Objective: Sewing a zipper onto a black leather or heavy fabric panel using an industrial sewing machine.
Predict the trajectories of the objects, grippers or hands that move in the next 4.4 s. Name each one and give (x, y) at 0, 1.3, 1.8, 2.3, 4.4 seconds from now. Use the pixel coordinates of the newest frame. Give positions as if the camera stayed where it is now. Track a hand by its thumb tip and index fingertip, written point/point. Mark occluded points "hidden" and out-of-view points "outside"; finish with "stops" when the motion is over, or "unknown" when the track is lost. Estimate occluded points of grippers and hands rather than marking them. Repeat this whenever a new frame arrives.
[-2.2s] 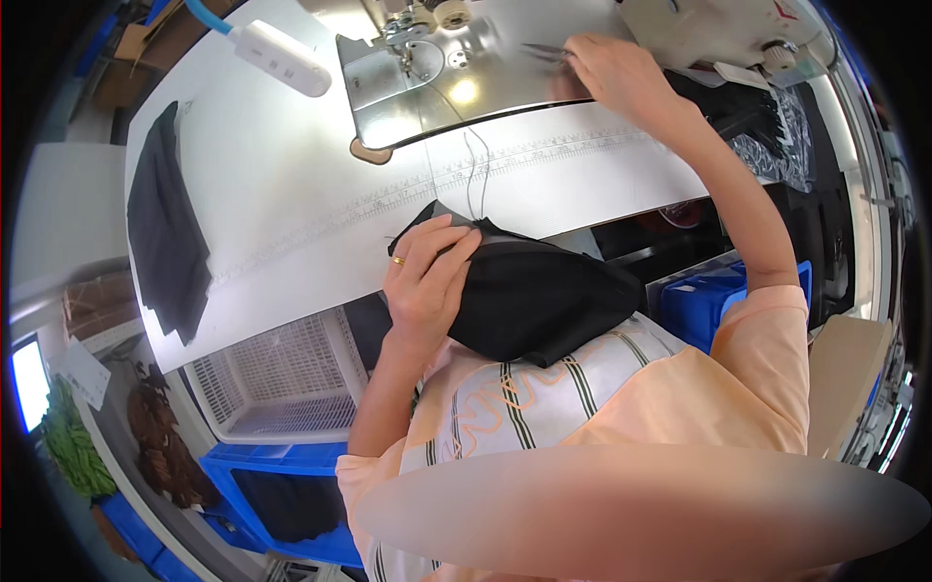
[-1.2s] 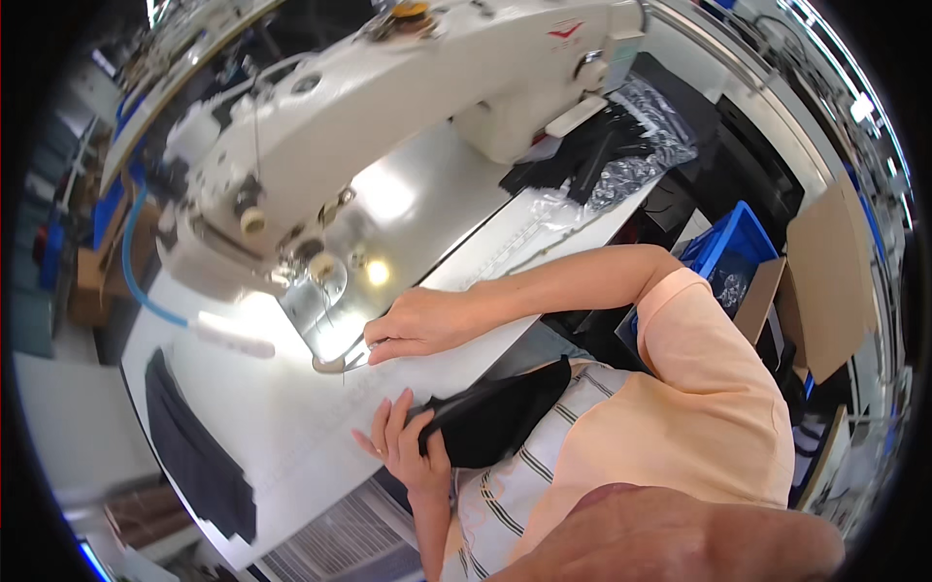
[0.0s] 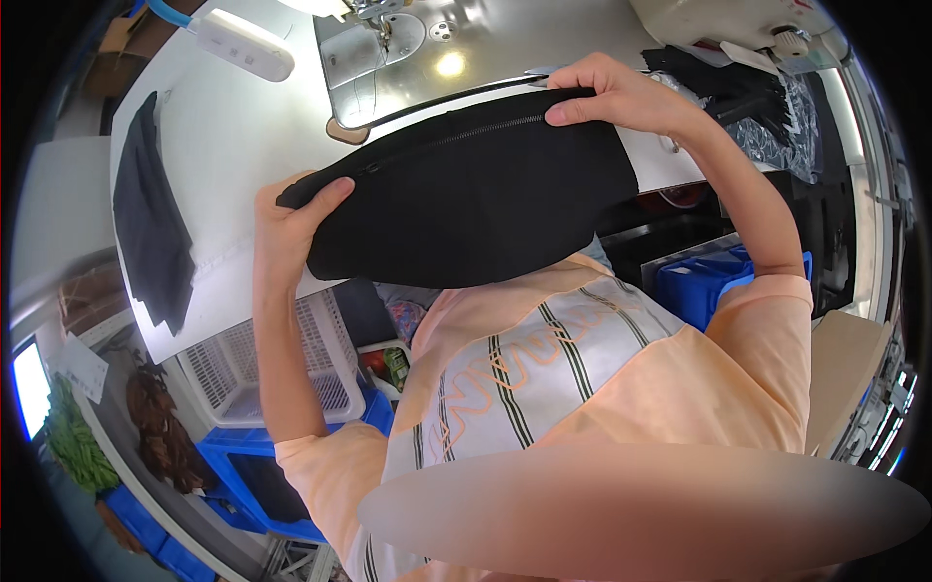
black fabric panel with zipper: (459, 196) (438, 195) (448, 191) (289, 517) hidden
metal thread snips: (542, 79) (574, 45) (568, 42) hidden (618, 9)
left hand: (351, 181)/(346, 194) (321, 181)/(307, 154) (414, 150)/(398, 122) (279, 507)/(286, 511) (308, 220)/(305, 194)
right hand: (548, 120)/(555, 120) (595, 67)/(582, 49) (582, 63)/(572, 43) (591, 57)/(577, 32) (697, 142)/(709, 110)

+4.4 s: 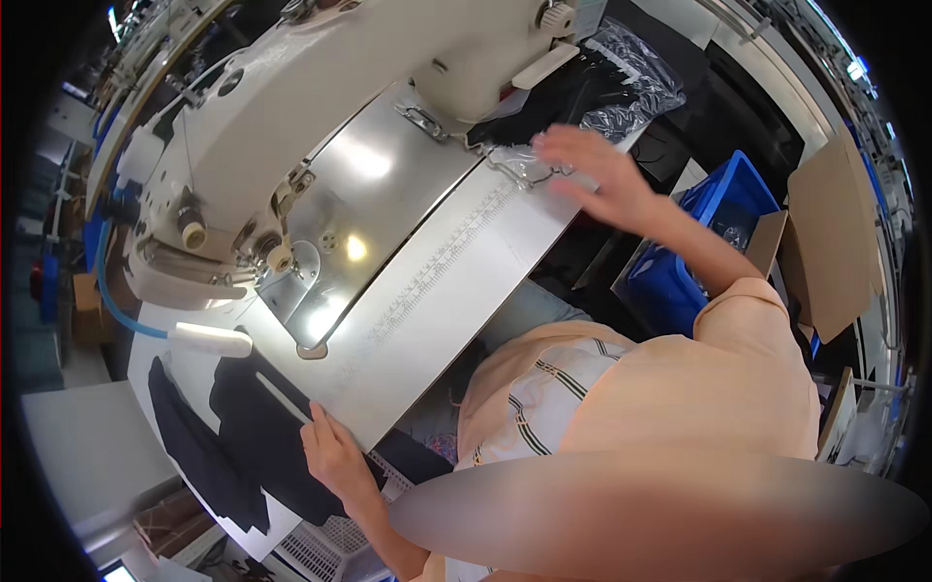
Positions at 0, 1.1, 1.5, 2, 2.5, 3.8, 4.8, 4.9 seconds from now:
black fabric panel with slot: (277, 434) (260, 407) stops
black rectangular fabric piece: hidden (390, 309) (411, 338) (412, 341) (410, 338) (408, 330) (403, 322) (404, 323)
left hand: (326, 417)/(313, 400) (368, 376)/(351, 351) (413, 412)/(393, 397) (376, 393)/(370, 382) (384, 404)/(381, 385) (362, 345)/(334, 320) (362, 319)/(339, 300) (362, 319)/(340, 300)
right hand: (559, 179)/(546, 146) (419, 307)/(398, 304) (495, 319)/(464, 309) (463, 286)/(463, 278) (456, 284)/(450, 276) (596, 128)/(584, 118) unknown

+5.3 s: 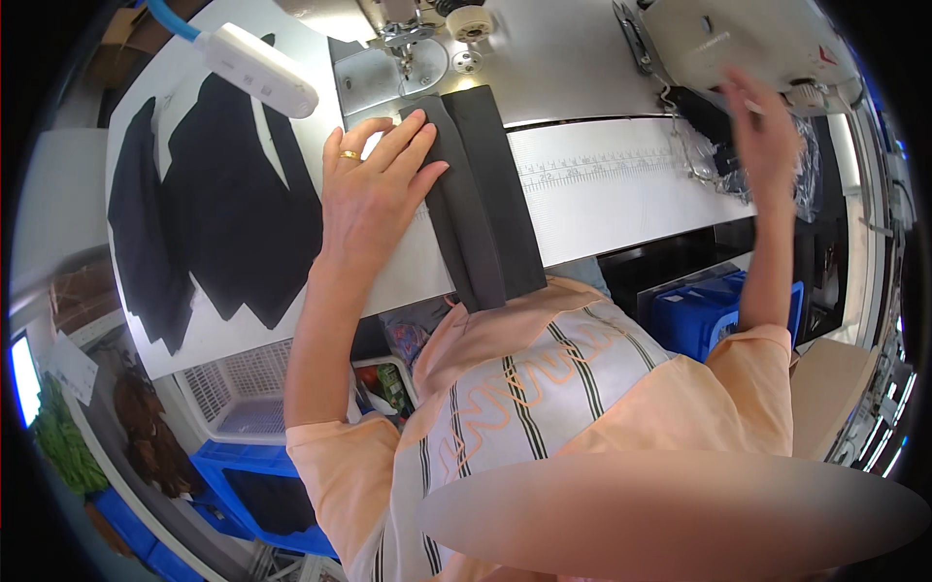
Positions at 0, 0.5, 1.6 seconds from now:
metal thread snips: (632, 39) (529, 62) (457, 38)
black rectangular fabric piece: (481, 198) (476, 216) (478, 233)
left hand: (435, 168)/(427, 132) (431, 185)/(426, 147) (433, 199)/(425, 168)
right hand: (737, 82)/(742, 62) (566, 72)/(543, 53) (465, 38)/(491, 37)

